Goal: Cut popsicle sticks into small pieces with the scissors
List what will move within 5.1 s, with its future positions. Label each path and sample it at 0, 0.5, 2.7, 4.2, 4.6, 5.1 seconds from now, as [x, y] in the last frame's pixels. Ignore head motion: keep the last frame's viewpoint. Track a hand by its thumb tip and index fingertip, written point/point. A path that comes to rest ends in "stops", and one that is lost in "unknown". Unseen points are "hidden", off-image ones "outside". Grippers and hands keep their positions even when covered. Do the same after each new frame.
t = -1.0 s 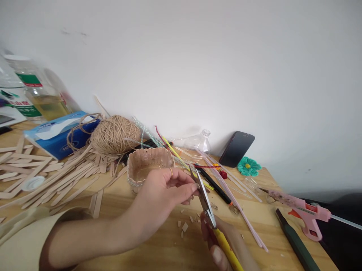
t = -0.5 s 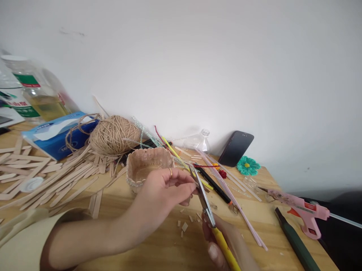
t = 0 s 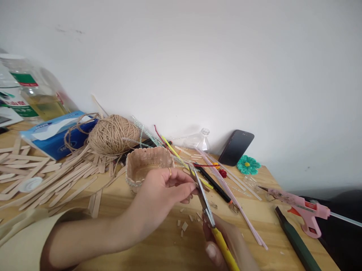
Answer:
scissors with yellow and red handles: [211, 221] [211, 220] [212, 220] hidden [221, 215] [232, 234]
small popsicle stick piece: [197, 186] [197, 185] [198, 189] [199, 191] [192, 213] [166, 236]
left hand: [196, 185]/[197, 188] [195, 185]/[195, 188] [197, 188]/[198, 192] [198, 188]/[198, 194] [191, 214]/[191, 220] [160, 228]/[168, 239]
right hand: [205, 243]/[199, 238] [209, 246]/[196, 232] [212, 249]/[197, 232] unknown

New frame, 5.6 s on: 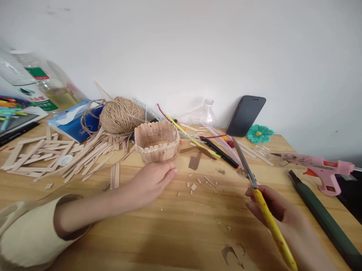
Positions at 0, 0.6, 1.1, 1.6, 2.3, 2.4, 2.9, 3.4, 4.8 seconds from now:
scissors with yellow and red handles: [254, 186] [257, 151] [257, 154] [251, 156] [255, 157] [253, 158] [251, 159] [248, 161] [230, 173]
small popsicle stick piece: [199, 181] [199, 181] [199, 181] [199, 181] [199, 181] [200, 180] [205, 175] [210, 170] [207, 158]
left hand: [178, 171]/[172, 184] [187, 168]/[193, 173] [202, 178]/[204, 185] unknown
right hand: [241, 199]/[243, 194] [238, 162]/[238, 167] [239, 164]/[239, 170] [235, 167]/[235, 173] [238, 168]/[239, 176] [237, 168]/[239, 177] [234, 168]/[238, 178] [223, 173]/[231, 170] [230, 184]/[231, 175]

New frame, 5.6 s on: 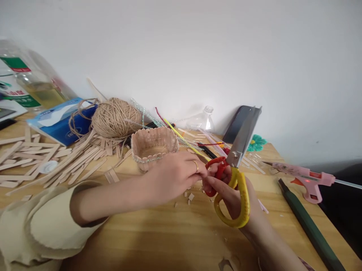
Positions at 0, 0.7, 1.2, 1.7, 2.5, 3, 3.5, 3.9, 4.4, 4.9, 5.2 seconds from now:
scissors with yellow and red handles: [232, 164] [240, 176] [234, 175] [235, 174] [213, 180] stops
small popsicle stick piece: [204, 177] [210, 180] [207, 183] [206, 178] [201, 144] [200, 147] [200, 149] [198, 151] stops
left hand: [200, 173]/[206, 179] [207, 175]/[208, 177] [212, 180]/[206, 182] [208, 173]/[206, 182] [200, 143]/[197, 144] [199, 146]/[198, 151] [199, 150]/[198, 153] [197, 152]/[195, 154] stops
right hand: [205, 176]/[210, 176] [207, 185]/[214, 181] [202, 189]/[210, 183] [205, 186]/[212, 183] [204, 194]/[199, 190] [203, 196]/[198, 190] [206, 196]/[199, 190] [202, 199]/[193, 190] [201, 198]/[197, 195] [206, 197]/[194, 192] [209, 197]/[202, 197]

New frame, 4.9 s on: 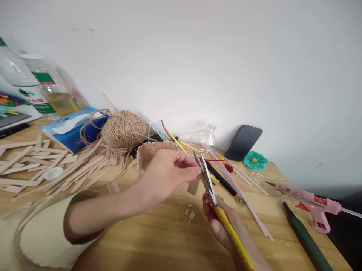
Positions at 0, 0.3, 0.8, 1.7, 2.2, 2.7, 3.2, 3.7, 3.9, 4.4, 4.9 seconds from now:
scissors with yellow and red handles: [213, 202] [213, 202] [213, 201] [213, 203] [213, 204] [216, 205] [217, 203] [216, 203] [220, 198] [211, 208] [213, 212]
small popsicle stick piece: [176, 223] [176, 223] [176, 223] [176, 223] [176, 223] [176, 223] [176, 223] [176, 223] [176, 223] [176, 223] [191, 213]
small popsicle stick piece: [202, 171] [201, 171] [203, 171] [203, 172] [203, 173] [202, 174] [206, 173] [205, 173] [203, 174] [189, 197] [189, 192]
left hand: [200, 170]/[200, 173] [200, 172]/[201, 173] [203, 171]/[201, 173] [201, 172]/[201, 175] [199, 173]/[201, 177] [200, 174]/[201, 178] [205, 172]/[205, 177] [205, 172]/[204, 177] [201, 174]/[197, 176] [190, 197]/[186, 197] [189, 194]/[186, 195]
right hand: [208, 219]/[195, 211] [211, 220]/[203, 217] [212, 221]/[197, 210] [207, 219]/[203, 219] [205, 219]/[212, 223] [206, 219]/[216, 224] [220, 222]/[205, 222] [210, 221]/[213, 225] [206, 219]/[219, 220] [217, 222]/[213, 210] [182, 222]/[176, 232]

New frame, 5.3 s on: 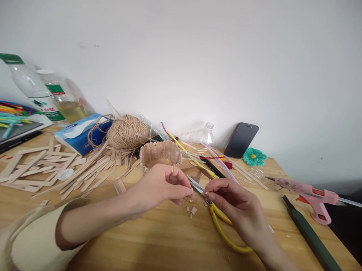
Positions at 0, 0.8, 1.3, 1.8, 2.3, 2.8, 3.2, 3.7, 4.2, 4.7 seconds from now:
small popsicle stick piece: [204, 193] [209, 191] [204, 186] [203, 186] [205, 185] [204, 186] stops
small popsicle stick piece: [193, 193] [202, 190] [202, 186] stops
left hand: [195, 192]/[190, 191] [205, 190]/[200, 188] [205, 186]/[202, 184] [202, 186]/[200, 187] [203, 185]/[200, 185] [202, 187]/[207, 184] [202, 187]/[206, 185] [201, 187]/[203, 185] [201, 187]/[198, 178] [200, 185]/[201, 184]
right hand: [207, 193]/[206, 194] [209, 190]/[210, 191] [207, 190]/[204, 188] [208, 185]/[214, 173] [207, 186]/[210, 177] [204, 185]/[201, 188] [203, 187]/[201, 190] [203, 186]/[202, 192] [203, 189]/[201, 189] [204, 189]/[200, 190]

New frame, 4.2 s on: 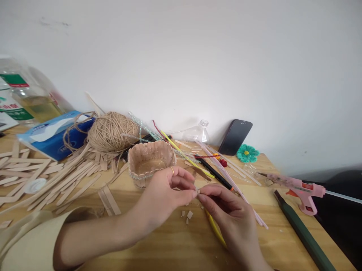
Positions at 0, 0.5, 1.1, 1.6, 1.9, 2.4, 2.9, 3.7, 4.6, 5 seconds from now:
left hand: [198, 192]/[194, 182] [197, 190]/[197, 189] [201, 196]/[197, 191] [200, 188]/[200, 186] [200, 187]/[201, 187] [199, 189]/[200, 189] [200, 190]/[201, 188] [197, 189]/[200, 186] [197, 189]/[198, 191] [198, 187]/[196, 188]

